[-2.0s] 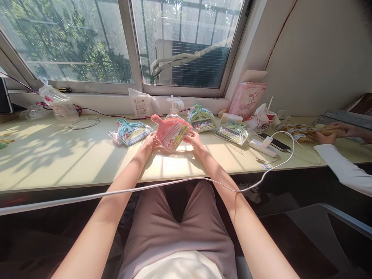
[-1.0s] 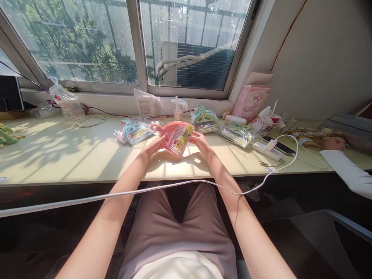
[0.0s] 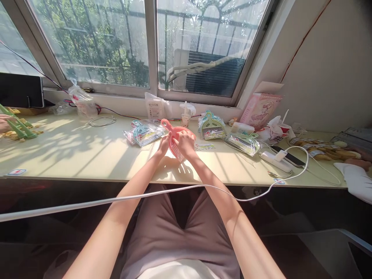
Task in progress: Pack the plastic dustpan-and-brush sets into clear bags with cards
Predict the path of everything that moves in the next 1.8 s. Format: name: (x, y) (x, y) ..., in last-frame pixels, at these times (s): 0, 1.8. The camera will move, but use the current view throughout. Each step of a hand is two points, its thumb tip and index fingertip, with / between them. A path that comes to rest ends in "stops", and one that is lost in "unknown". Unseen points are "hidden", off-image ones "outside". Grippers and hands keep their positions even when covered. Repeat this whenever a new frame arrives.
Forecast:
pink plastic dustpan: (181, 136) (179, 152)
left hand: (174, 129)/(173, 138) (170, 142)/(167, 148)

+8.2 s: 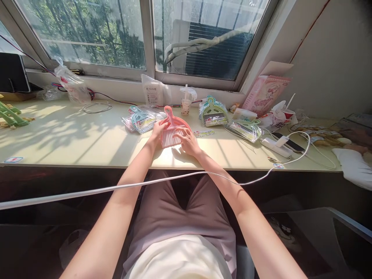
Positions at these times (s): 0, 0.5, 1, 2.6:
right hand: (183, 144)/(172, 139) (182, 140)/(175, 142) (207, 135)/(207, 134) (206, 132)/(206, 131)

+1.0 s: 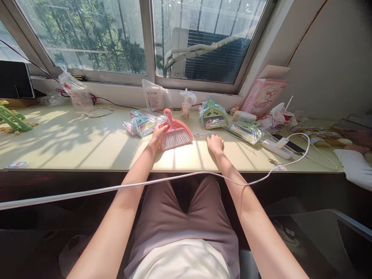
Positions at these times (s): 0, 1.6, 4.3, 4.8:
small pink hand brush: hidden (174, 133) (175, 125) (177, 125)

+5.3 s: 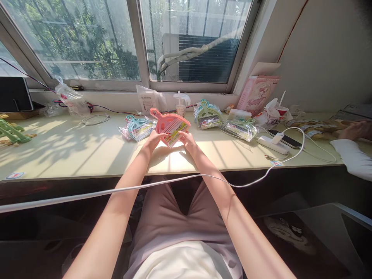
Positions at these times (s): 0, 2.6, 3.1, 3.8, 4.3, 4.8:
pink plastic dustpan: (171, 127) (174, 134) (172, 137) (176, 130) (176, 129) (175, 124)
small pink hand brush: (170, 128) (173, 134) (171, 137) (174, 131) (175, 129) (175, 125)
clear plastic bag: (146, 124) (147, 123) (149, 122) (162, 117) (165, 114) (169, 113)
left hand: (171, 134)/(170, 123) (155, 130)/(153, 131) (147, 125)/(149, 126) (162, 127)/(165, 120) (167, 129)/(172, 121) (164, 116)/(164, 114)
right hand: (179, 133)/(182, 132) (181, 135)/(185, 131) (182, 144)/(183, 136) (179, 133)/(182, 129) (178, 132)/(182, 129) (181, 130)/(185, 127)

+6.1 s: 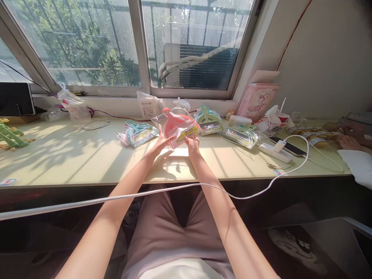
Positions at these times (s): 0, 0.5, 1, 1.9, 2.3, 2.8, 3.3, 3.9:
left hand: (177, 135)/(172, 124) (179, 143)/(181, 144) (175, 138)/(179, 135) (184, 135)/(190, 124) (183, 136)/(190, 125) (187, 137)/(190, 126) stops

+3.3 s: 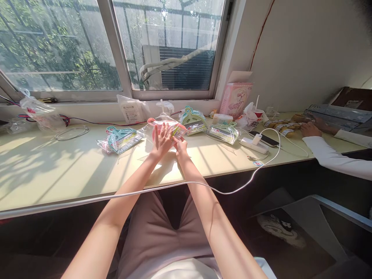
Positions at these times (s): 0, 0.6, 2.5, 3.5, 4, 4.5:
pink plastic dustpan: (167, 130) (168, 129) (175, 128) (166, 132) (167, 138) (173, 138)
small pink hand brush: (167, 131) (168, 130) (174, 129) (166, 133) (167, 139) (173, 139)
yellow printed card: (176, 133) (177, 133) (178, 135) (169, 137) (169, 142) (176, 144)
clear plastic bag: (164, 133) (165, 133) (173, 131) (165, 134) (167, 140) (173, 140)
right hand: (172, 137)/(175, 134) (171, 137)/(175, 134) (179, 137)/(184, 134) (176, 135)/(174, 136) (183, 139)/(183, 141) (188, 136)/(188, 139)

